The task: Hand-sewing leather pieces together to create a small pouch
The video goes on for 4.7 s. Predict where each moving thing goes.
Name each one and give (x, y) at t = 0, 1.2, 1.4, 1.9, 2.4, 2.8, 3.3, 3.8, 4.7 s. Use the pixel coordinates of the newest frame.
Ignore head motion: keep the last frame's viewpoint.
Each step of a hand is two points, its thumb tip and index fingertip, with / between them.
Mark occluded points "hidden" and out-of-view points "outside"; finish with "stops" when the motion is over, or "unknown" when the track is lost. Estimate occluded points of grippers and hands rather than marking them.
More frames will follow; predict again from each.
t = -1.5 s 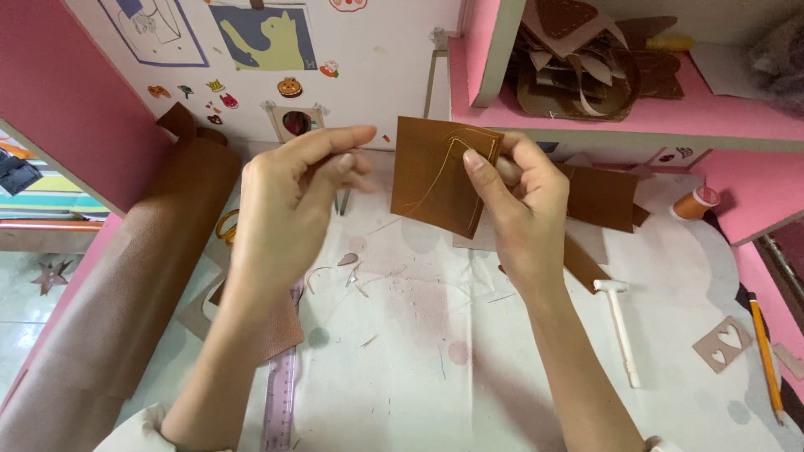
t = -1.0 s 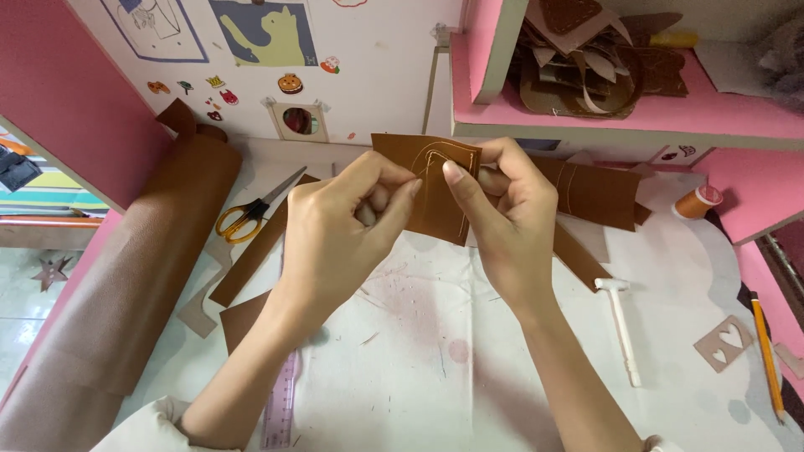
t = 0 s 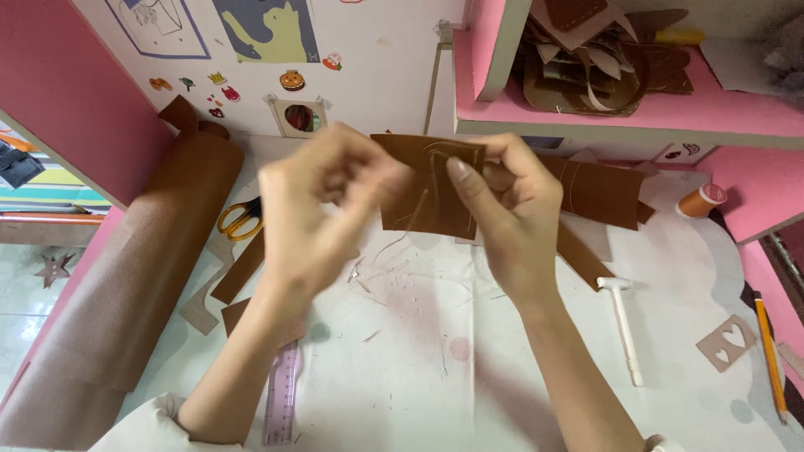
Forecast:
stitched brown leather pouch piece: (427, 185) (467, 206) (445, 212) (430, 221) (530, 204) (551, 198) (527, 196) (510, 209) (458, 208)
sewing needle with thread: hidden (229, 101) (276, 113) (247, 112) (227, 112) (272, 127) (346, 152) (453, 188) hidden
left hand: (399, 166)/(385, 171) (226, 88)/(241, 94) (326, 127)/(356, 131) (407, 182)/(409, 196) (238, 104)/(242, 110) (190, 143)/(194, 168) (402, 165)/(410, 163) (438, 194)/(443, 192) (427, 188)/(438, 193)
right hand: (450, 165)/(451, 159) (482, 167)/(461, 142) (462, 172)/(446, 145) (449, 175)/(435, 171) (543, 151)/(526, 159) (565, 155)/(546, 145) (482, 168)/(469, 151) (456, 180)/(442, 172) (458, 169)/(448, 174)

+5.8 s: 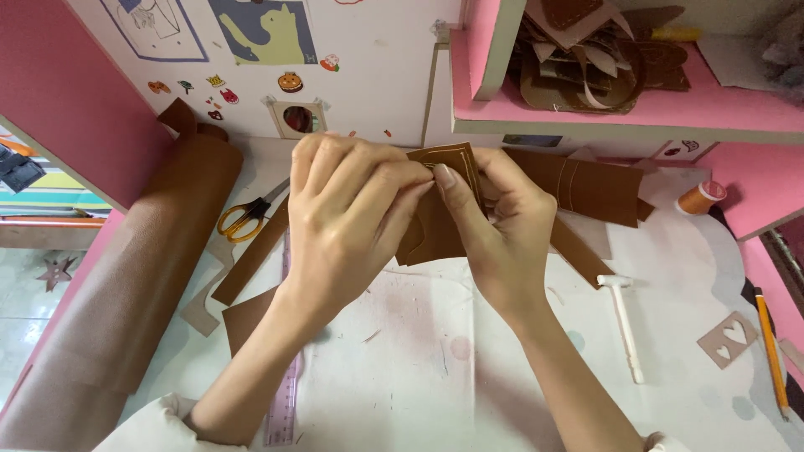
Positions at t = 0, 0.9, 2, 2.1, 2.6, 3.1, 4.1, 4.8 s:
stitched brown leather pouch piece: (435, 211) (770, 132) (425, 211) (425, 211) (431, 208) (436, 180) (446, 179) (417, 205)
sewing needle with thread: (431, 177) hidden hidden hidden (374, 185) (344, 138) (444, 320) (359, 181)
left hand: (418, 164)/(420, 179) (126, 97)/(132, 100) (387, 178)/(385, 166) (397, 166)/(387, 166) (417, 177)/(414, 170) (367, 137)/(367, 135) (458, 341)/(448, 358) (411, 167)/(403, 174)
right hand: (440, 170)/(435, 164) outside (445, 165)/(424, 173) (441, 168)/(419, 163) (446, 158)/(423, 149) (462, 159)/(461, 150) (466, 150)/(463, 150) (431, 176)/(423, 161)

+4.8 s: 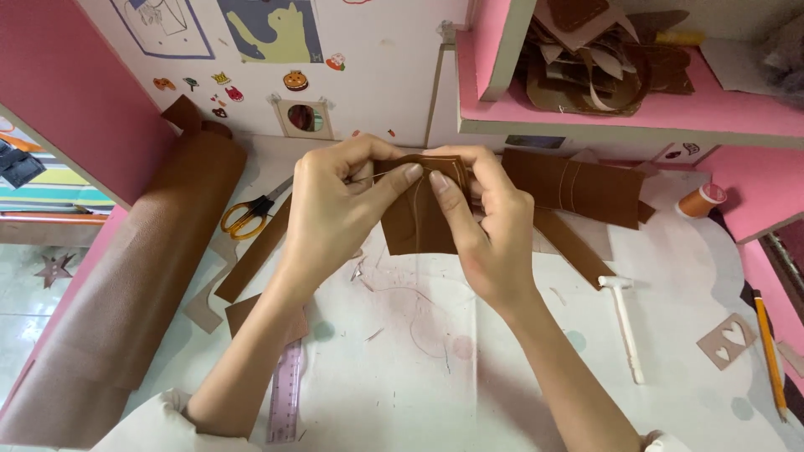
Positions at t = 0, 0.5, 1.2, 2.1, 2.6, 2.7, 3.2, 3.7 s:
stitched brown leather pouch piece: (421, 205) (431, 204) (436, 235) (449, 334) (431, 361) stops
sewing needle with thread: (364, 180) (371, 181) (382, 195) (242, 270) hidden hidden hidden hidden
small white mallet: (626, 326) (626, 326) (626, 326) (626, 326) (626, 326) (626, 326) (618, 321) (567, 310)
slim metal stitching punch: (353, 187) (353, 187) (353, 187) (353, 187) (353, 187) (353, 187) (353, 187) (377, 202)
left hand: (416, 166)/(408, 173) (417, 170)/(411, 184) (420, 200)/(428, 207) (333, 313)/(338, 318) (322, 234)/(332, 246) (344, 245)/(358, 248) (340, 192)/(332, 192) (359, 186)/(351, 214)
right hand: (436, 175)/(428, 161) (442, 175)/(433, 163) (462, 188)/(450, 203) (489, 338)/(490, 327) (534, 331)/(550, 323) (573, 332)/(590, 326) (602, 334)/(632, 346) (574, 336)/(560, 343)

